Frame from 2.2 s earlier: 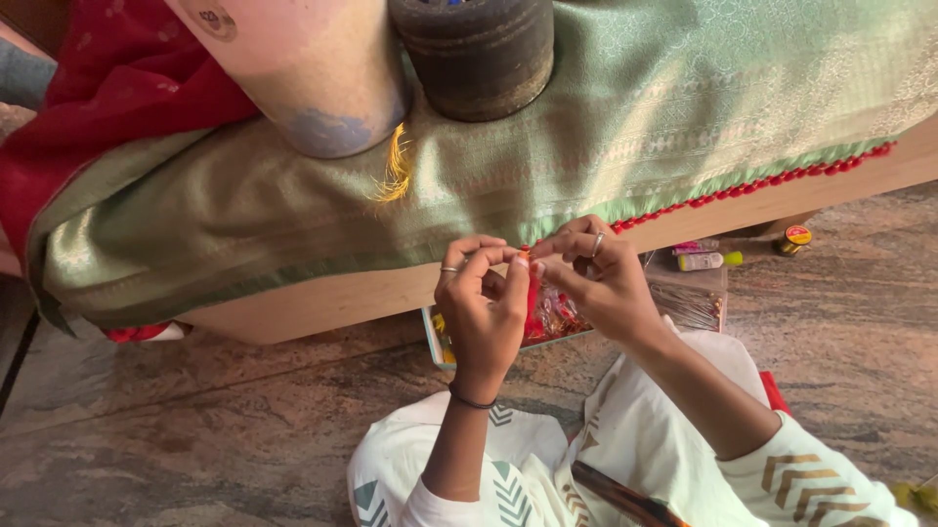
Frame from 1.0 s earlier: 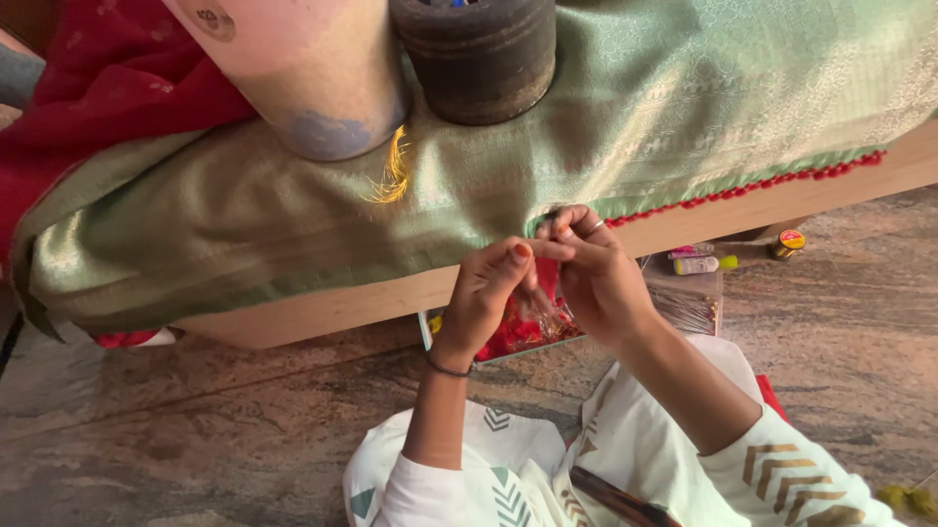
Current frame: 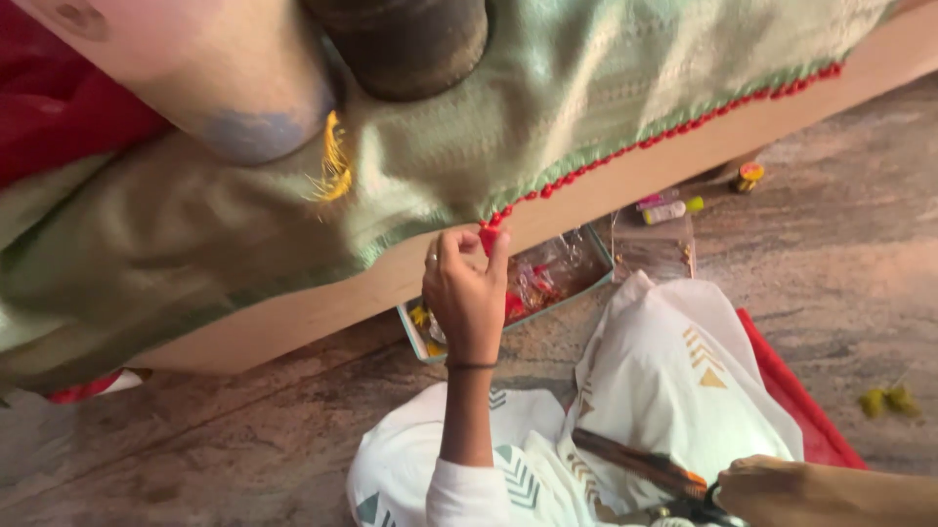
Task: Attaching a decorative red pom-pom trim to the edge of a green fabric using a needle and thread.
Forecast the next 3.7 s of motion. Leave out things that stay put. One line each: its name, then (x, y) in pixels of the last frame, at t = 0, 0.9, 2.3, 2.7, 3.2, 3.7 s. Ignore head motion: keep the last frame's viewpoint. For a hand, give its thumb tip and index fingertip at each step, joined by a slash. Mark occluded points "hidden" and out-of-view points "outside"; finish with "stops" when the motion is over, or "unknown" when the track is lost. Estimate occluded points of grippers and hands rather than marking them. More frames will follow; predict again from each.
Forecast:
large black-handled scissors: (667, 480) (617, 321) (667, 262) (684, 250) (656, 233) (646, 223)
red thread bundle with needle: (490, 242) (480, 244) (506, 267) (510, 280) (509, 290) (512, 296)
left hand: (499, 231)/(474, 240) (459, 246)/(463, 244) (477, 232)/(485, 230) (501, 240)/(516, 237) (496, 250)/(510, 241) (496, 249)/(512, 244)
right hand: (757, 508)/(748, 504) (671, 373)/(672, 375) (708, 308)/(704, 284) (715, 306)/(721, 269) (697, 284)/(695, 242) (689, 267)/(683, 223)

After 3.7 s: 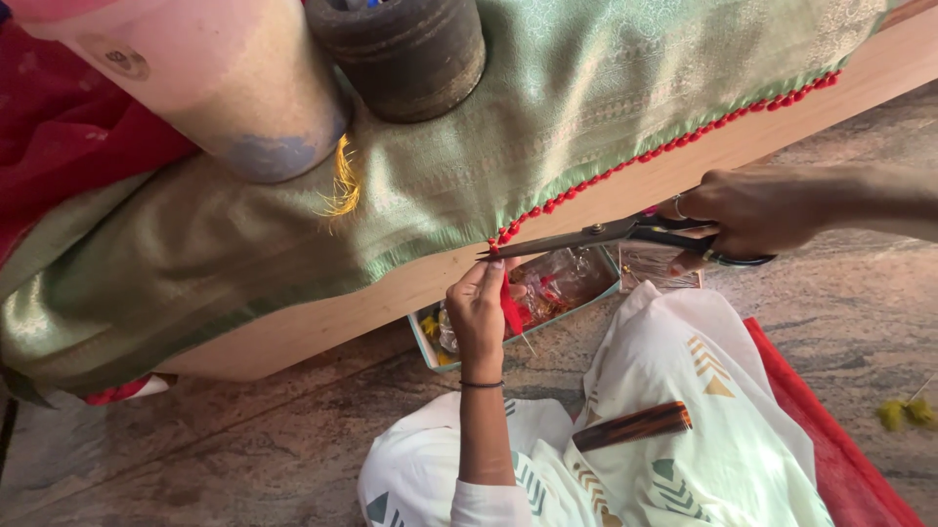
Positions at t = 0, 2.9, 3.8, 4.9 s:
large black-handled scissors: (623, 231) hidden (740, 503) (740, 503)
red thread bundle with needle: (510, 305) (510, 302) (630, 343) (630, 343)
left hand: (495, 260)/(510, 256) (506, 285)/(521, 282) (480, 302)/(481, 300) (472, 244)/(481, 240)

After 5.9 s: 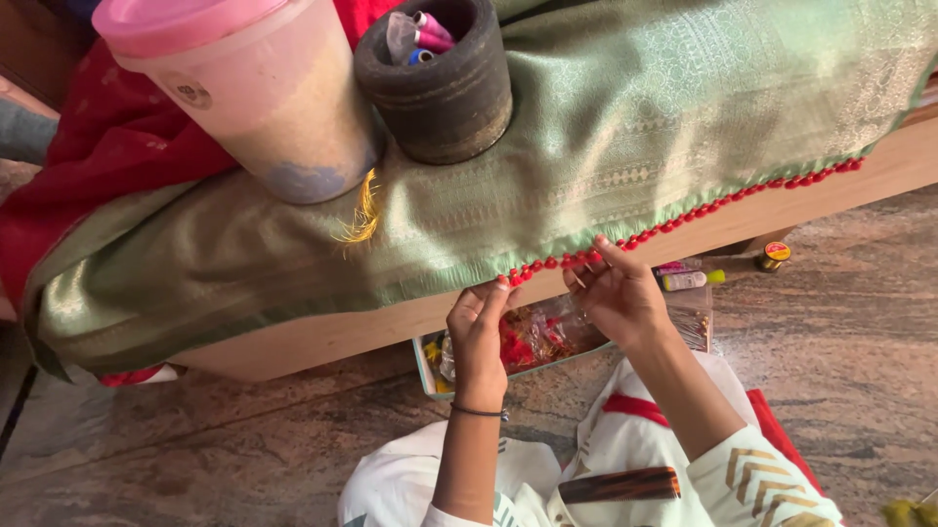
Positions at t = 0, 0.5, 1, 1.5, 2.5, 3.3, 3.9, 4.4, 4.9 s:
red thread bundle with needle: (635, 408) (635, 408) (635, 408) (635, 408) (635, 408) (515, 325) (509, 317) (502, 320) (488, 323)
left hand: (500, 284)/(506, 281) (524, 278)/(532, 273) (518, 281)/(531, 277) (499, 281)/(543, 259) (488, 275)/(494, 269) (495, 288)/(498, 291) (492, 287)/(495, 281) (491, 288)/(498, 290) (492, 286)/(501, 288)
right hand: (603, 242)/(601, 243) (627, 246)/(626, 243) (636, 241)/(632, 238) (651, 276)/(648, 274) (726, 470)/(700, 458) (531, 309)/(526, 301) (520, 304)/(521, 303) (506, 301)/(504, 295) (517, 299)/(525, 282)

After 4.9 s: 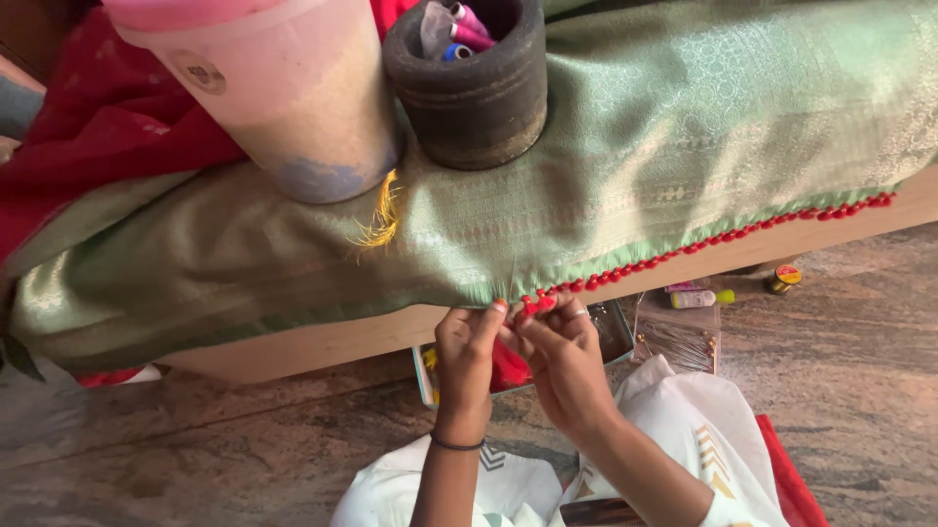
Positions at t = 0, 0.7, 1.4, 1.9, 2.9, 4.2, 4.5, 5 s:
red thread bundle with needle: (507, 360) (512, 357) (513, 354) (513, 358) (482, 339) (520, 340) (523, 310) (533, 244)
left hand: (498, 303)/(507, 306) (499, 307)/(514, 314) (498, 309)/(510, 316) (497, 309)/(508, 317) (504, 316)/(498, 307) (510, 306)/(524, 300) stops
right hand: (524, 319)/(533, 301) (529, 336)/(524, 329) (524, 337)/(520, 329) (524, 338)/(520, 330) (530, 290)/(528, 279) (524, 249)/(522, 248) (547, 197)/(540, 183) (568, 126)/(572, 126)

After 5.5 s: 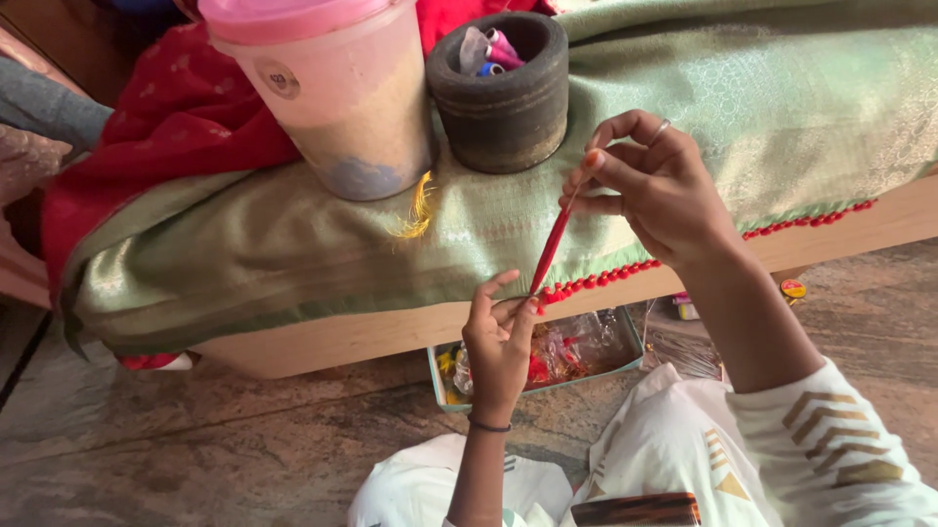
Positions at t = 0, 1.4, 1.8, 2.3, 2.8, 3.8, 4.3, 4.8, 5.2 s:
brown tortoiseshell comb: (635, 511) (635, 511) (635, 511) (635, 511) (632, 515) (590, 322) (629, 319) (618, 383) (618, 479)
red thread bundle with needle: (551, 246) (542, 328) (537, 340) (534, 331) (528, 318) (524, 309) (531, 310) (531, 328) (526, 332)
left hand: (531, 302)/(518, 277) (528, 313)/(518, 291) (526, 289)/(535, 293) (531, 286)/(536, 303) (520, 290)/(532, 297) (512, 284)/(524, 287) (530, 289)/(532, 311) (526, 293)/(542, 305) (527, 308)/(537, 305)
right hand: (596, 152)/(596, 152) (536, 291)/(527, 302) (540, 302)/(526, 307) (549, 315)/(538, 316) (621, 514)/(619, 498) (603, 343)/(581, 311) (595, 304)/(568, 295) (603, 381)/(598, 392) (574, 370)/(558, 348)

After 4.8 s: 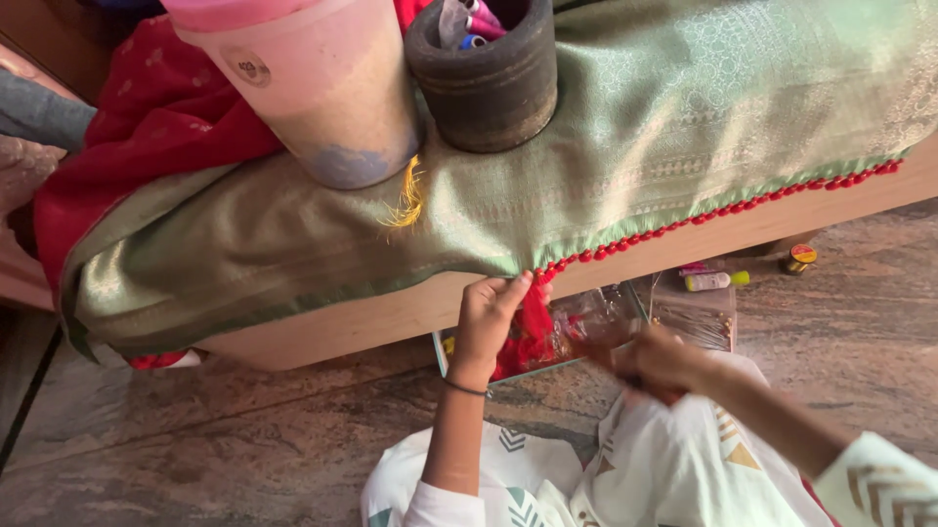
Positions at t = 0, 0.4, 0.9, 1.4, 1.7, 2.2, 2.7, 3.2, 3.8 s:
brown tortoiseshell comb: (623, 366) (624, 462) stops
red thread bundle with needle: (533, 312) (528, 316) (535, 317) (532, 311) (535, 292) (533, 301) (533, 304) (534, 319) (528, 301)
thin gold thread strand: hidden hidden hidden hidden hidden hidden (481, 202) (528, 276) (527, 264)
left hand: (527, 277)/(543, 288) (528, 292)/(539, 289) (526, 298)/(528, 274) (527, 277)/(538, 280) (528, 274)/(532, 266) (526, 278)/(527, 273) (526, 275)/(528, 269) (527, 277)/(530, 270) (522, 276)/(522, 272)
right hand: (610, 361)/(605, 372) (580, 351)/(563, 331) (533, 287)/(523, 298) (538, 296)/(526, 301) (572, 266)/(567, 257) (437, 171)/(436, 166) (504, 211)/(509, 209) (541, 297)/(534, 290) (556, 248)/(545, 238)

